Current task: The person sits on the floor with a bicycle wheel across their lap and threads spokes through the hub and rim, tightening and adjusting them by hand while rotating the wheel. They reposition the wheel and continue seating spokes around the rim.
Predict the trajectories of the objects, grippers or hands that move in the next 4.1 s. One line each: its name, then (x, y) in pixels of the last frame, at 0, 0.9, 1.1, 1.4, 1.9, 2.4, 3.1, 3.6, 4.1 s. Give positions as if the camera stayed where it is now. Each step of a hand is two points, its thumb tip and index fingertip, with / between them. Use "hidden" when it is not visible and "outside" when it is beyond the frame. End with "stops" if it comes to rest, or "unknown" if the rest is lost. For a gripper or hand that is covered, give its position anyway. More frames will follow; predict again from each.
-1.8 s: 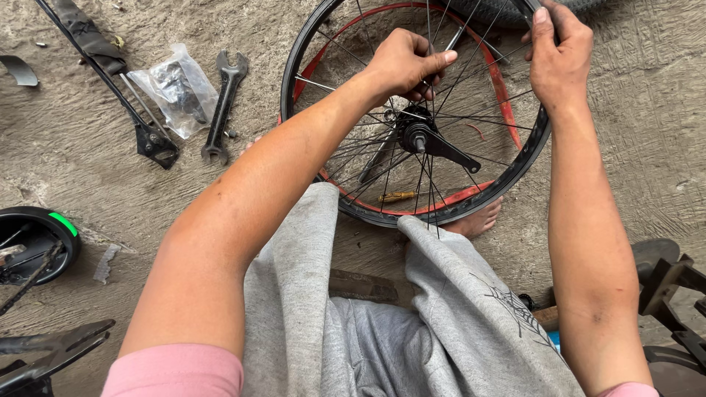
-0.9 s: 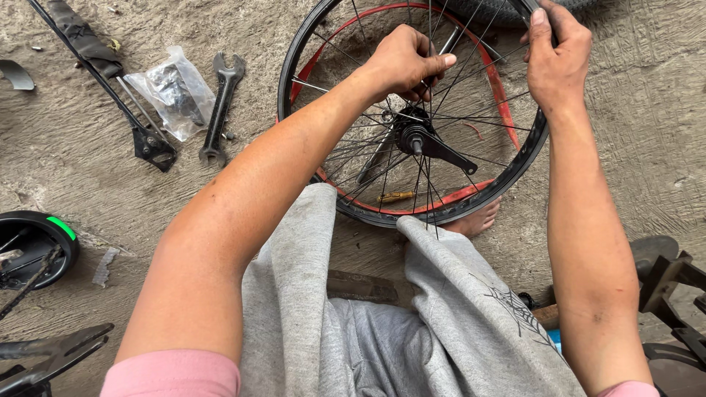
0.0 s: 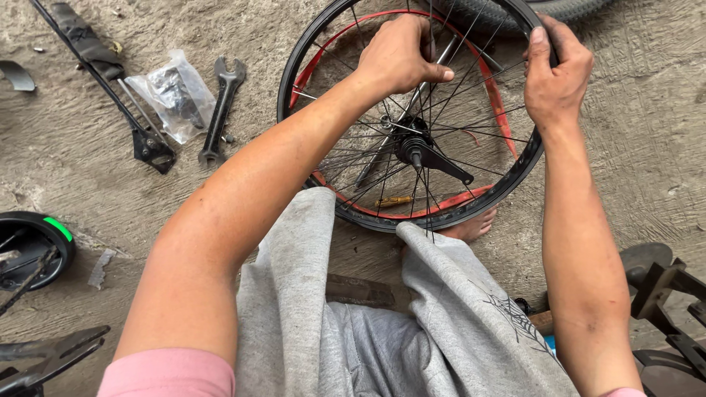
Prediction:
black spoked bicycle wheel: (410, 112) (404, 131) (404, 131) (402, 133) (410, 129) (405, 119) (401, 122) (403, 130) (405, 131)
left hand: (448, 79)/(418, 61) (442, 119)/(414, 107) (445, 115)/(414, 107) (440, 115)/(414, 105) (452, 108)/(428, 95) (454, 75)/(430, 66) (444, 66)/(428, 58) (448, 89)/(430, 77) (444, 89)/(430, 75)
right hand: (537, 31)/(533, 19) (537, 62)/(548, 76) (538, 75)/(545, 68) (532, 73)/(540, 62) (537, 63)/(543, 48) (532, 26)/(536, 20) (523, 61)/(540, 32) (427, 129)/(433, 115) (412, 120)/(404, 121)

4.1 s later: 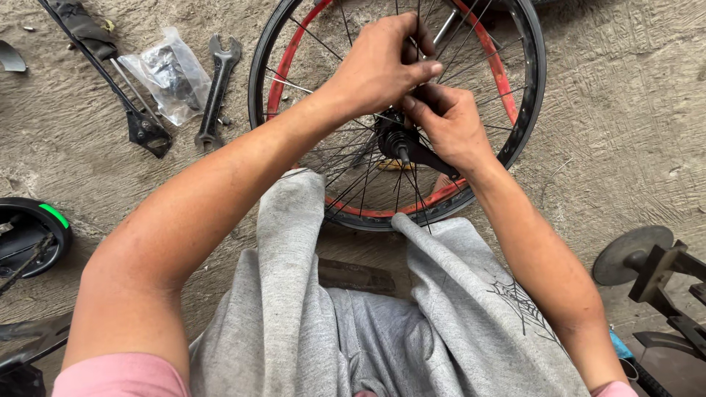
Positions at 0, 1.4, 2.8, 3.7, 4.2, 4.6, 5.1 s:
black wire spoke: hidden hidden (486, 77) (490, 80) (485, 87) (494, 107) (489, 125)
silver wire spoke: (309, 92) (358, 51) hidden (409, 49) (407, 50) (404, 36) (396, 35)
left hand: (436, 66)/(422, 52) (388, 107)/(378, 101) (404, 106)/(391, 112) (397, 100)/(398, 103) (394, 98)/(396, 100) (391, 112)/(395, 113) (388, 124)/(392, 120)
right hand: (404, 99)/(397, 101) (410, 91)/(398, 99) (437, 112)/(428, 108) (437, 113)/(426, 107) (438, 112)/(431, 106) (453, 125)/(442, 126) (447, 141)/(433, 137)

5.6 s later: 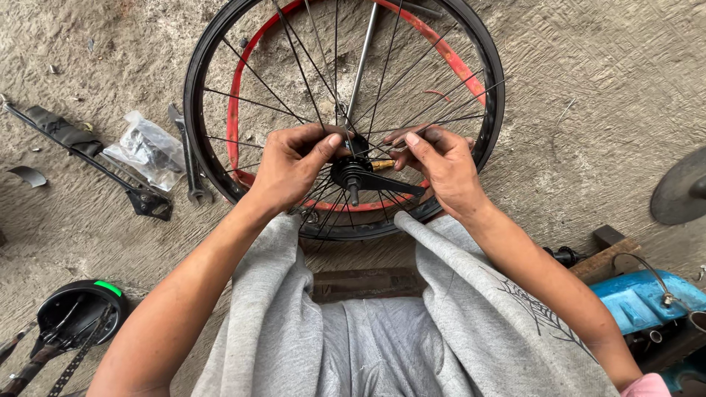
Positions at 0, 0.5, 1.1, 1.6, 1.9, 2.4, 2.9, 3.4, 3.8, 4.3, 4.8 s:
black wire spoke: (447, 114) (445, 110) (392, 80) (410, 96) (420, 105) (435, 118) (438, 133) (441, 147) (443, 157) hidden hidden
silver wire spoke: (322, 61) (327, 63) (344, 54) (341, 44) (339, 44) (337, 53) (330, 55) (320, 56) (318, 67) (319, 63) (341, 49)
left hand: (337, 138)/(346, 135) (338, 138)/(347, 134) (342, 129)/(347, 127) (343, 127)/(348, 129) (341, 125)/(345, 127) (339, 124)/(345, 125) (337, 129)/(344, 126) (337, 152)/(341, 148) (338, 162)/(340, 156) (334, 151)/(342, 143) (337, 131)/(336, 122)
right hand: (410, 138)/(394, 140) (399, 145)/(389, 145) (362, 136)/(360, 114) (372, 136)/(369, 116) (390, 143)/(390, 128) (409, 146)/(409, 128) (413, 158)/(412, 139) (407, 182)/(408, 168) (400, 186)/(396, 172) (410, 153)/(398, 146) (357, 127)/(348, 120)

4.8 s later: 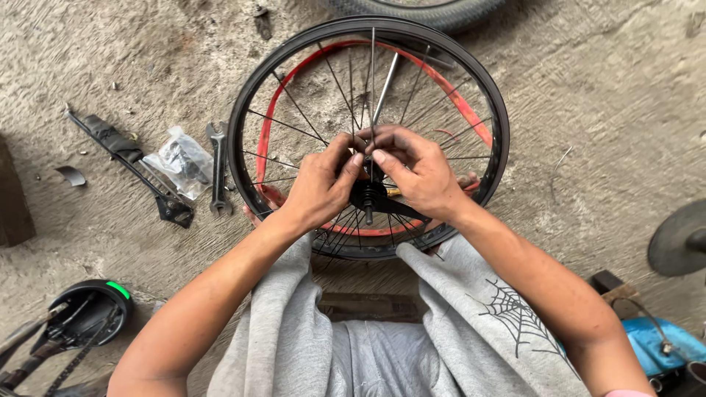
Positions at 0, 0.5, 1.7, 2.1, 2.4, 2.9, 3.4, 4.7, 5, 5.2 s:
black spoked bicycle wheel: (370, 146) (361, 150) (360, 152) (362, 152) (362, 151) (360, 150) (361, 150) (355, 160) stops
black wire spoke: hidden hidden hidden (439, 211) (426, 214) (425, 218) hidden (424, 157) (424, 147) (424, 140)
silver wire spoke: (372, 88) hidden hidden hidden (349, 252) hidden hidden hidden hidden hidden
left hand: (361, 157)/(361, 149) (348, 163)/(370, 131) (346, 186)/(376, 126) (352, 170)/(376, 128) (352, 170)/(377, 128) (353, 176)/(378, 145) (355, 188)/(380, 153) (368, 158)/(375, 143) stops
right hand: (379, 155)/(371, 149) (369, 178)/(366, 169) (400, 164)/(401, 151) (379, 199)/(375, 178) (370, 199)/(365, 186) (374, 202)/(367, 191) (360, 212)/(354, 203) (394, 170)/(396, 154) (379, 214)/(377, 201) (402, 154)/(401, 146)

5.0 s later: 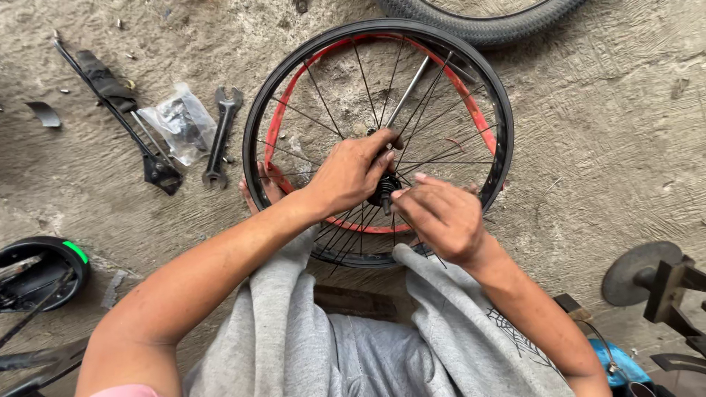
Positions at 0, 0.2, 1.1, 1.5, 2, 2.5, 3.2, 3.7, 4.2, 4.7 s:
black wire spoke: (453, 151) (453, 144) (468, 187) (447, 175) hidden hidden hidden hidden hidden hidden
left hand: (391, 154)/(398, 143) (391, 152)/(396, 142) (398, 165)/(403, 154) (400, 195)/(410, 159) (400, 201)/(409, 168) (396, 204)/(402, 171) (403, 181)/(405, 152) (402, 166)/(403, 153) (400, 160)/(398, 154) (402, 154)/(400, 156)
right hand: (399, 209)/(402, 195) (429, 154)/(430, 146) (450, 185)/(445, 177) (420, 180)/(422, 168) (423, 216)/(424, 209) (433, 169)/(424, 160) (410, 171)/(413, 158) (429, 161)/(419, 142) (433, 202)/(437, 200) (427, 152)/(422, 139)

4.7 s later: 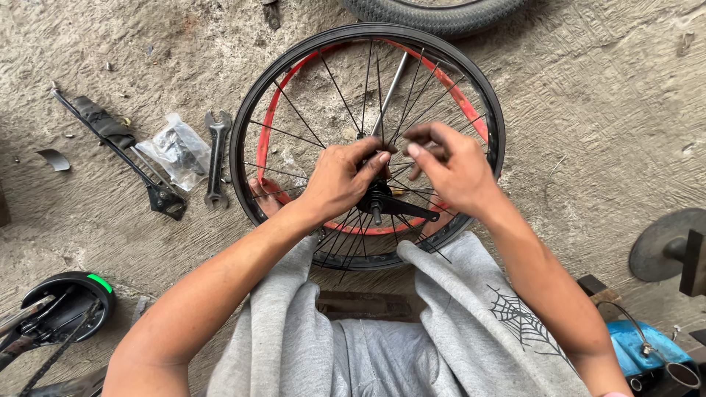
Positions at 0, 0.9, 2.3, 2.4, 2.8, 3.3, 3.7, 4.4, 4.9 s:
left hand: (387, 156)/(386, 157) (394, 142)/(375, 138) (392, 128)/(383, 132) (394, 128)/(379, 134) (399, 133)/(379, 137) (401, 131)/(382, 136) (401, 132)/(378, 137) (402, 128)/(386, 131) (401, 130)/(388, 129)
right hand: (412, 150)/(406, 138) (427, 68)/(449, 28) (469, 76)/(468, 52) (468, 76)/(468, 52) (469, 79)/(470, 54) (474, 70)/(469, 49) (475, 71)/(471, 50) (478, 74)/(474, 52) (479, 78)/(474, 54)

